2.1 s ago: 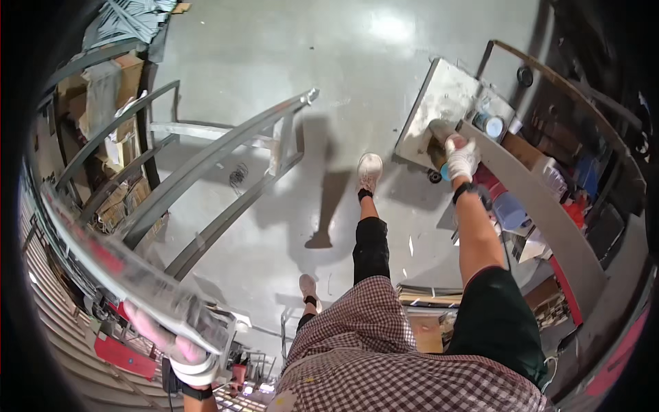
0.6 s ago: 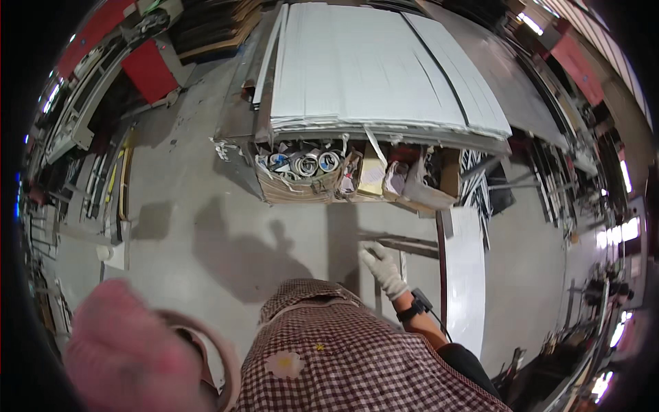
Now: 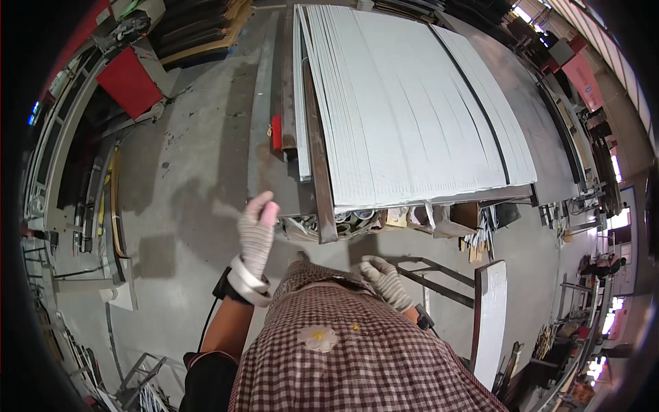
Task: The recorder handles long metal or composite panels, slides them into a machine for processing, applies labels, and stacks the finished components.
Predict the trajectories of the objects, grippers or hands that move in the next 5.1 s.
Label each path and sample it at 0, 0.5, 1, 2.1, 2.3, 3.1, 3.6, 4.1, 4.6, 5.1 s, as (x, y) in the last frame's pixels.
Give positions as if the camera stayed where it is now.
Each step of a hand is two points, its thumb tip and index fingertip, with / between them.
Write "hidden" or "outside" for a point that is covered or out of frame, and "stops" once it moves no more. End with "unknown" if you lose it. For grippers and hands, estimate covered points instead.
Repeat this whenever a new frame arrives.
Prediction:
narrow bundle of long grey-white strips: (300, 98) (293, 96) (300, 105) (296, 167) (308, 197) (310, 341) (315, 340) (320, 341) (315, 352) (318, 354)
left hand: (275, 207)/(272, 194) (310, 165)/(303, 172) (310, 160)/(291, 162) (328, 222)/(309, 211) (335, 244)/(323, 235) (329, 323)/(329, 318) (334, 302)/(332, 294) (336, 307)/(335, 301) (330, 311)/(326, 303) (336, 292)/(331, 291)
right hand: (364, 265)/(362, 260) (333, 236)/(330, 244) (329, 201)/(316, 208) (309, 276)/(310, 261) (315, 286)/(314, 273) (327, 400)/(326, 384) outside/(332, 409) outside stops

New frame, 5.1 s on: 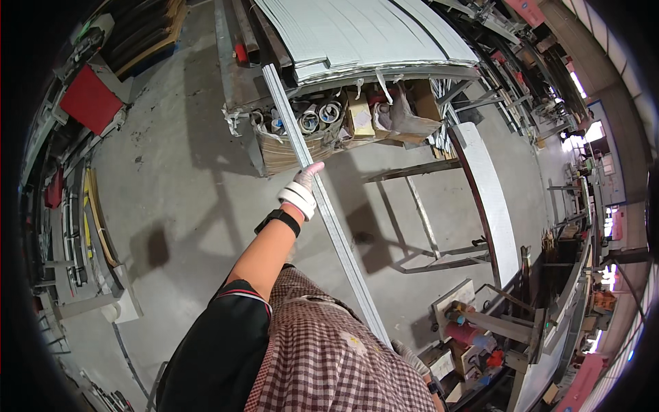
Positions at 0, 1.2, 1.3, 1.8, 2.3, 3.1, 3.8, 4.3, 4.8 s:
narrow bundle of long grey-white strips: (315, 185) (91, 344) (89, 355) hidden hidden hidden hidden hidden hidden
left hand: (319, 163)/(316, 169) (85, 380)/(85, 359) unknown
right hand: (381, 354)/(382, 342) (252, 315)/(244, 288) (228, 318)/(218, 291) (114, 350)/(102, 341) (97, 382)/(93, 380) unknown

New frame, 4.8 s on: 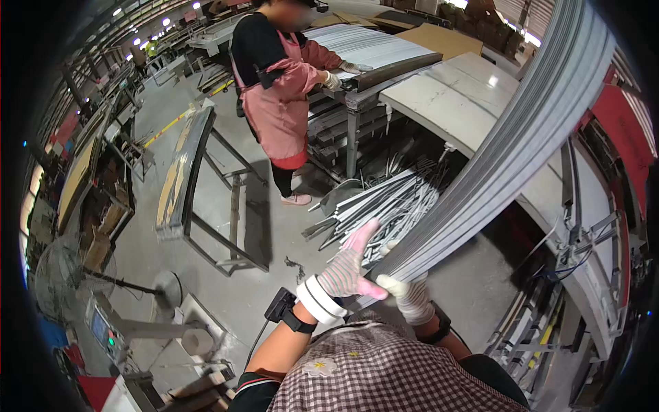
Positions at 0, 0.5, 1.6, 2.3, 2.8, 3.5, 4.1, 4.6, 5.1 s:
narrow bundle of long grey-white strips: (494, 170) (423, 105) (401, 99) (394, 100) (387, 102) (366, 90) (364, 78) (349, 61) (347, 79)
left hand: (385, 296)/(375, 224) (345, 205)/(342, 183) (299, 174)/(298, 167) (296, 175)/(288, 168) (294, 176)/(285, 169) (295, 171)/(284, 172) (296, 171)/(286, 167) (305, 139)/(299, 136) (326, 112)/(315, 125)
right hand: (377, 274)/(389, 241) (358, 145)/(366, 130) (390, 93)/(380, 96) (389, 90)/(376, 97) (388, 92)/(372, 101) (366, 77)/(353, 84) (359, 71)/(346, 76) (352, 54)/(338, 63) (329, 86)/(324, 94)

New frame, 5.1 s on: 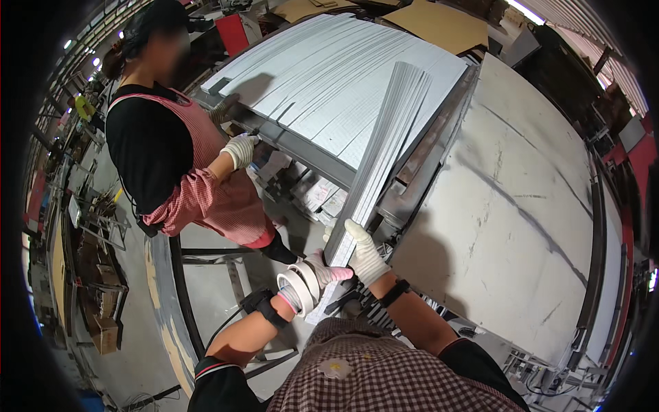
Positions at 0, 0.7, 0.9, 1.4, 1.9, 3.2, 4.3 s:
narrow bundle of long grey-white strips: (373, 175) (358, 123) (356, 123) (353, 88) (357, 85) (346, 90) (327, 106)
left hand: (348, 270)/(326, 256) (323, 213)/(299, 199) (323, 205)/(300, 190) (293, 145)/(287, 147) (320, 133)/(301, 119) (310, 150)/(293, 123) (352, 251)/(365, 225)
right hand: (347, 221)/(337, 222) (364, 235)/(357, 231) (383, 266)/(378, 258) (386, 267)/(383, 260) (371, 267)/(377, 265) (372, 325)/(368, 330) (369, 308)/(364, 314)

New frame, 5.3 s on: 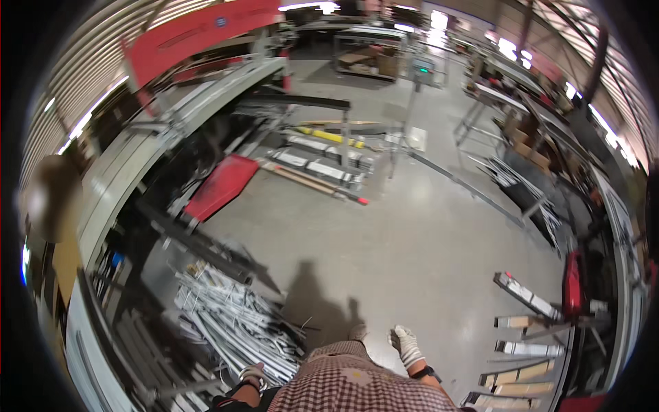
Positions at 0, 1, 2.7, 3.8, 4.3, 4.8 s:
left hand: (266, 365)/(263, 367) (373, 220)/(369, 231) (438, 54)/(432, 53) (423, 42)/(419, 42) (406, 44)/(399, 42) (397, 43)/(391, 42)
right hand: (397, 328)/(395, 327) (482, 182)/(480, 187) (439, 79)/(439, 82) (437, 63)/(437, 66) (407, 40)/(406, 36) (407, 42)/(403, 38)

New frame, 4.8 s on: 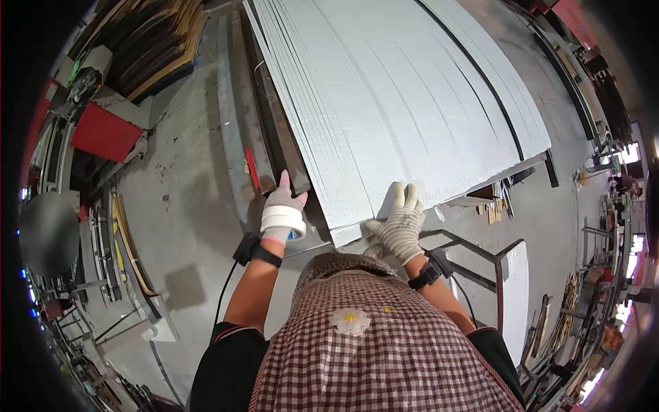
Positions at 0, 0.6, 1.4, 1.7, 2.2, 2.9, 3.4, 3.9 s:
wide bunch of long white strips: (304, 108) (314, 134) (324, 146) (324, 146) (329, 151) (323, 148) (386, 188) (415, 140)
flat batch of long white strips: (345, 98) (345, 98) (385, 119) (407, 139) (400, 152) (400, 152) (400, 152) hidden
left hand: (303, 197)/(281, 172) (339, 214)/(318, 202) (417, 180)/(417, 183) (442, 239)/(437, 243) (313, 216)/(310, 208) (312, 200)/(325, 194) (293, 75)/(322, 71) (344, 94)/(327, 85)
right hand: (370, 227)/(400, 185) (374, 225)/(401, 183) (405, 212)/(416, 178) (427, 248)/(455, 207) (350, 217)/(378, 187) (367, 178)/(375, 173) (453, 289)/(449, 264) (453, 224)/(451, 214)

